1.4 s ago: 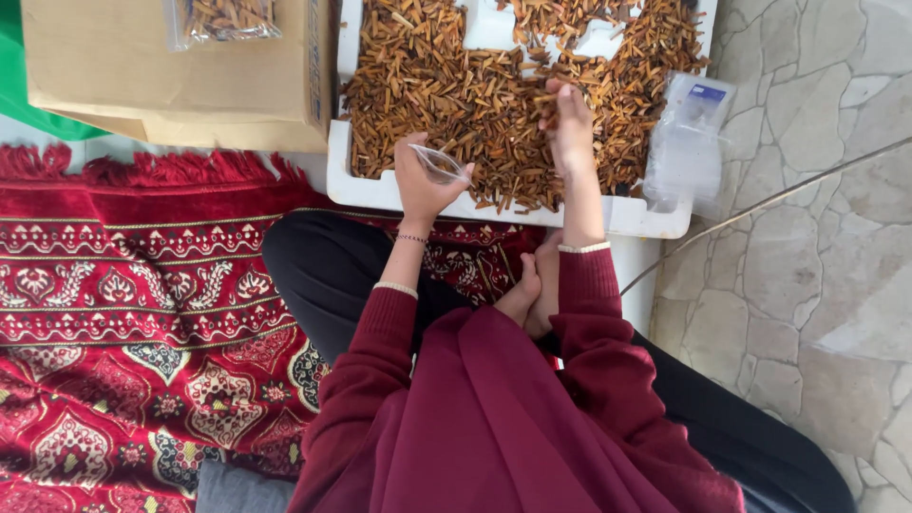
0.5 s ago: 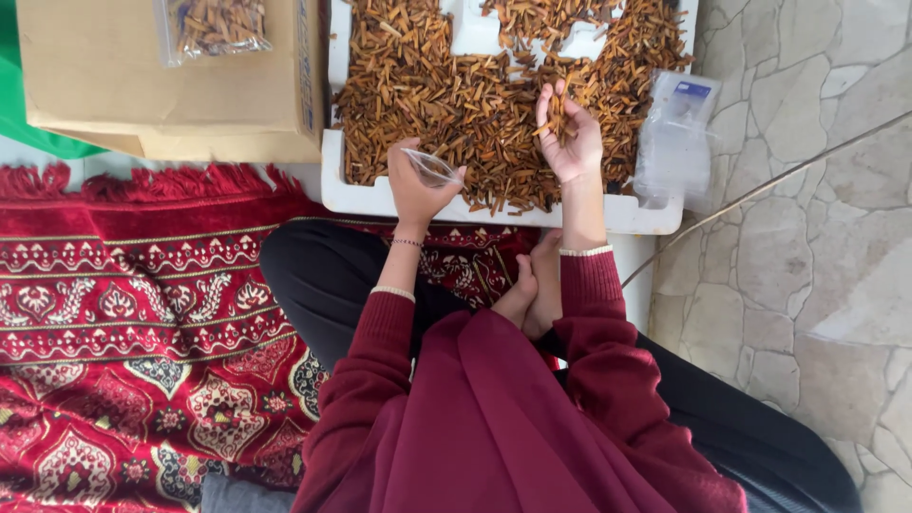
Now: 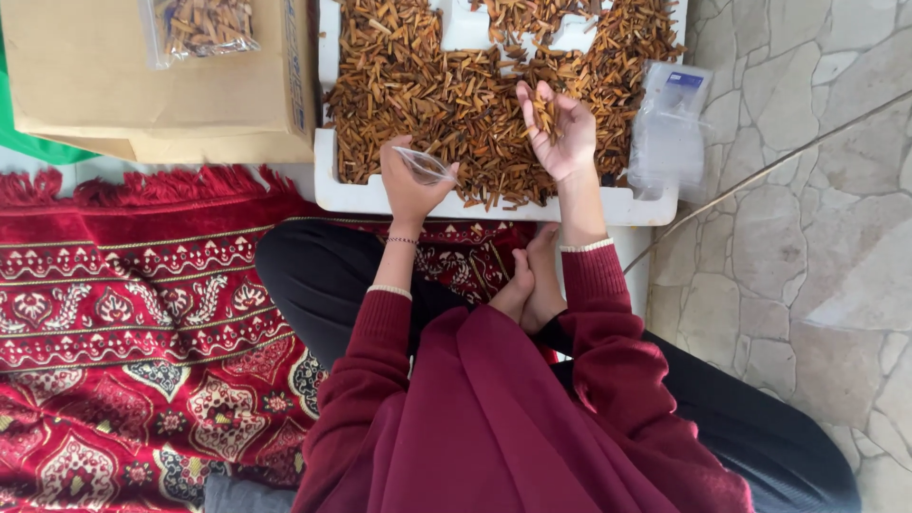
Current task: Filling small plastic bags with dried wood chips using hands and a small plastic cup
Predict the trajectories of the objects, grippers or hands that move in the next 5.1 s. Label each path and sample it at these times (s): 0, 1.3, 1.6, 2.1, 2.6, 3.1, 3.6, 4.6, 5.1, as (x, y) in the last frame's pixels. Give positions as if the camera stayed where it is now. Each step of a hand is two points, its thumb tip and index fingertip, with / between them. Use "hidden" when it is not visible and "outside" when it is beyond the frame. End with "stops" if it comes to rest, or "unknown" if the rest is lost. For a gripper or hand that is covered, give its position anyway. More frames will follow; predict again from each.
small clear zip bag: (423, 167) (424, 167) (425, 165) (433, 154) (500, 161) (509, 149) (504, 146) (525, 149) (520, 148)
handful of brown wood chips: (544, 113) (549, 121) (553, 123) (553, 147) (537, 132) (517, 100) (506, 120) (542, 122) (535, 121)
left hand: (456, 165)/(413, 141) (457, 165)/(416, 144) (458, 163)/(412, 130) (473, 153)/(407, 116) (518, 166)/(495, 147) (542, 152)/(506, 129) (527, 155)/(492, 128) (545, 164)/(501, 125) (554, 154)/(496, 121)
right hand: (556, 97)/(541, 88) (551, 105)/(544, 82) (564, 102)/(557, 91) (558, 124)/(551, 111) (514, 126)/(510, 130) (487, 101)/(496, 102) (505, 101)/(501, 103) (553, 110)/(523, 113) (546, 129)/(515, 111)

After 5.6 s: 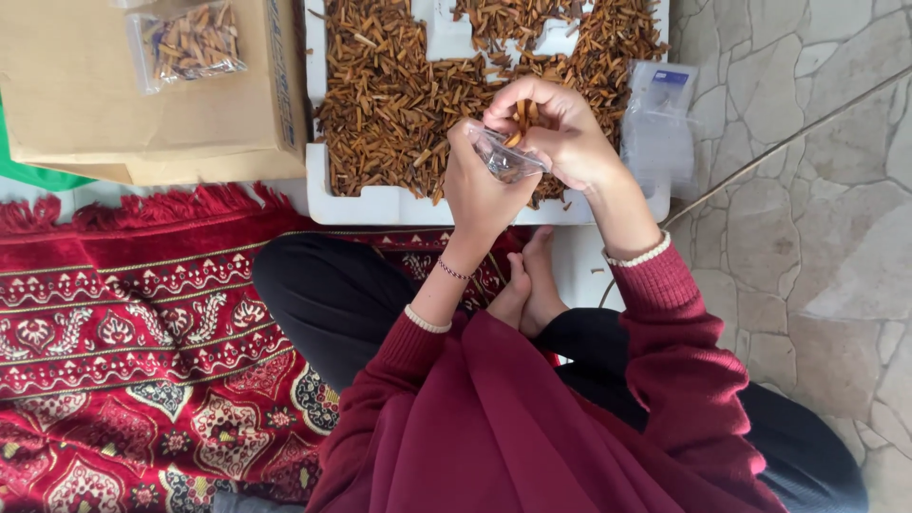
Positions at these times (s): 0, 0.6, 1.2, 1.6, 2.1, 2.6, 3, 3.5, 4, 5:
small clear zip bag: (509, 155) (509, 153) (507, 152) (510, 148) (513, 149) (511, 149) (514, 151) (517, 159) (517, 166) (384, 153)
handful of brown wood chips: (523, 120) (529, 120) (533, 108) (534, 108) (542, 101) (537, 108) (536, 119) (517, 135) hidden hidden
left hand: (544, 158)/(480, 129) (539, 160)/(482, 127) (537, 159)/(481, 127) (539, 156)/(487, 123) (534, 158)/(491, 126) (526, 164)/(494, 128) (533, 167)/(494, 131) (530, 167)/(490, 127) (533, 168)/(493, 132) (415, 146)/(357, 112)
right hand: (520, 142)/(497, 115) (528, 136)/(501, 118) (531, 134)/(526, 80) (531, 134)/(526, 91) (534, 135)/(525, 89) (549, 100)/(532, 84) (540, 106)/(528, 112) (543, 109)/(498, 130) (515, 179)/(491, 152) (558, 100)/(553, 91)

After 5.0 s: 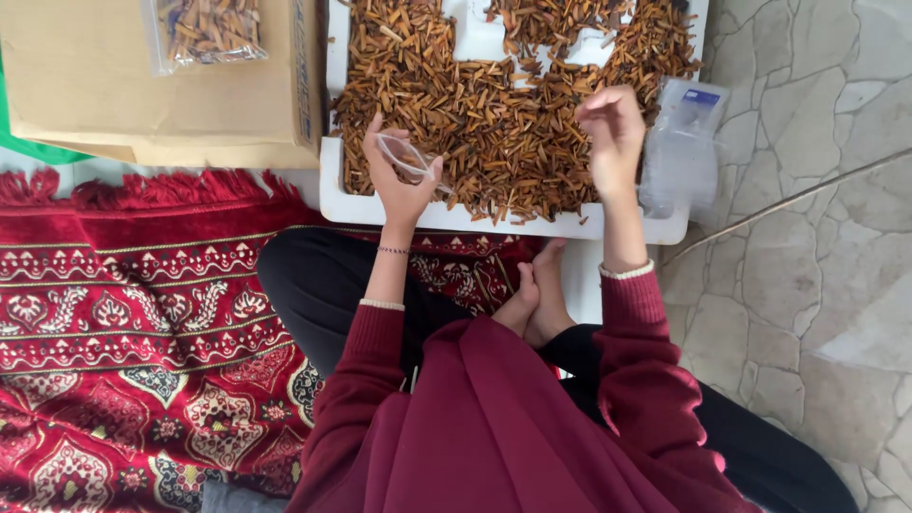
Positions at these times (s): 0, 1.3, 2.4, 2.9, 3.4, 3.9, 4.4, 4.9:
small clear zip bag: (406, 160) (415, 163) (418, 164) (422, 162) (432, 156) (426, 164) (454, 167) (513, 164)
handful of brown wood chips: hidden hidden hidden hidden outside (600, 31) (603, 70) (596, 86)
left hand: (439, 154)/(382, 115) (447, 164)/(405, 128) (453, 165)/(420, 139) (455, 163)/(420, 131) (461, 160)/(430, 129) (458, 168)/(430, 145) (487, 173)/(456, 153) (533, 185)/(499, 117)
right hand: (592, 119)/(589, 110) (473, 88)/(480, 89) outside outside outside (616, 12)/outside (618, 60)/(600, 38) (614, 83)/(592, 65)

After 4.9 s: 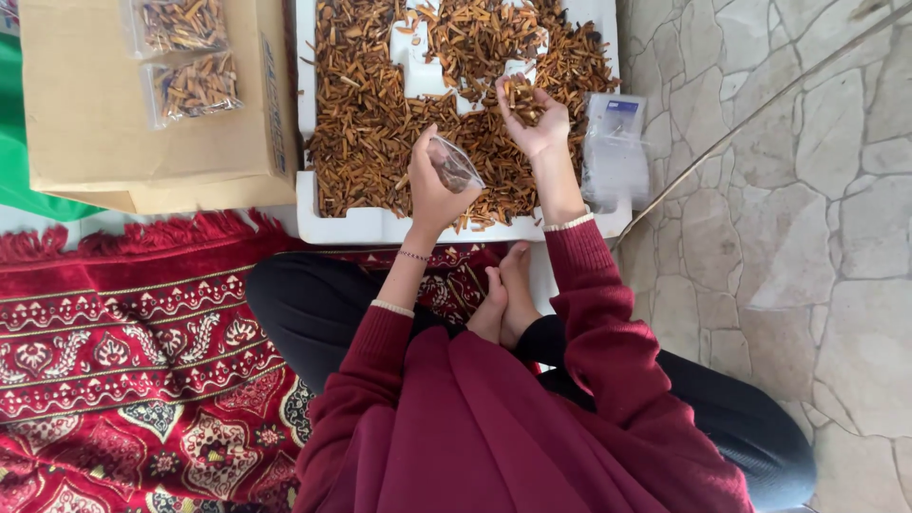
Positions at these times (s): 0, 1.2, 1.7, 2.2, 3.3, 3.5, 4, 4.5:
small clear zip bag: (453, 165) (458, 183) (457, 183) (459, 183) (488, 160) stops
handful of brown wood chips: (523, 100) (514, 116) (515, 119) (517, 120) (514, 111) (518, 106) (508, 116) (497, 132)
left hand: (473, 182)/(436, 128) (479, 200)/(448, 152) (478, 199)/(449, 155) (480, 197)/(451, 152) (503, 176)/(478, 149) stops
right hand: (536, 95)/(517, 83) (516, 112)/(505, 86) (522, 110)/(505, 94) (529, 109)/(506, 96) (514, 82)/(501, 95) (518, 79)/(506, 90) (510, 84)/(494, 96) (494, 98)/(483, 110)

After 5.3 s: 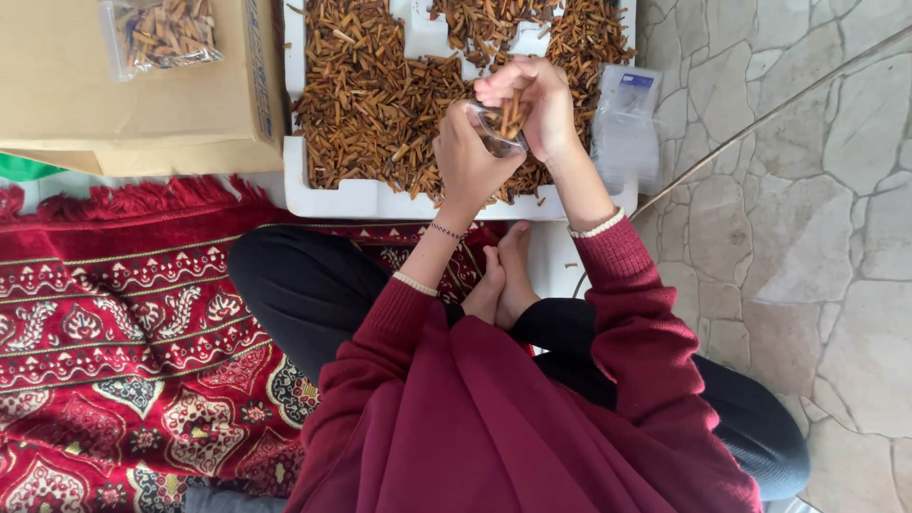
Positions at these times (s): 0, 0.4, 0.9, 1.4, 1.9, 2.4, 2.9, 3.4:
small clear zip bag: (499, 130) (498, 127) (463, 114) (411, 124) (416, 155) (413, 157) (416, 159) (433, 163)
left hand: (517, 147)/(476, 116) (516, 148)/(476, 121) (492, 135)/(452, 89) (442, 138)/(405, 98) (442, 163)/(411, 136) (439, 164)/(407, 135) (442, 168)/(408, 139) (456, 173)/(428, 143)
right hand: (519, 61)/(488, 82) (513, 66)/(471, 86) (599, 54)/(520, 58) (542, 111)/(548, 83) (529, 105)/(528, 103) (579, 115)/(575, 97) (595, 122)/(589, 115) (570, 136)/(573, 116)

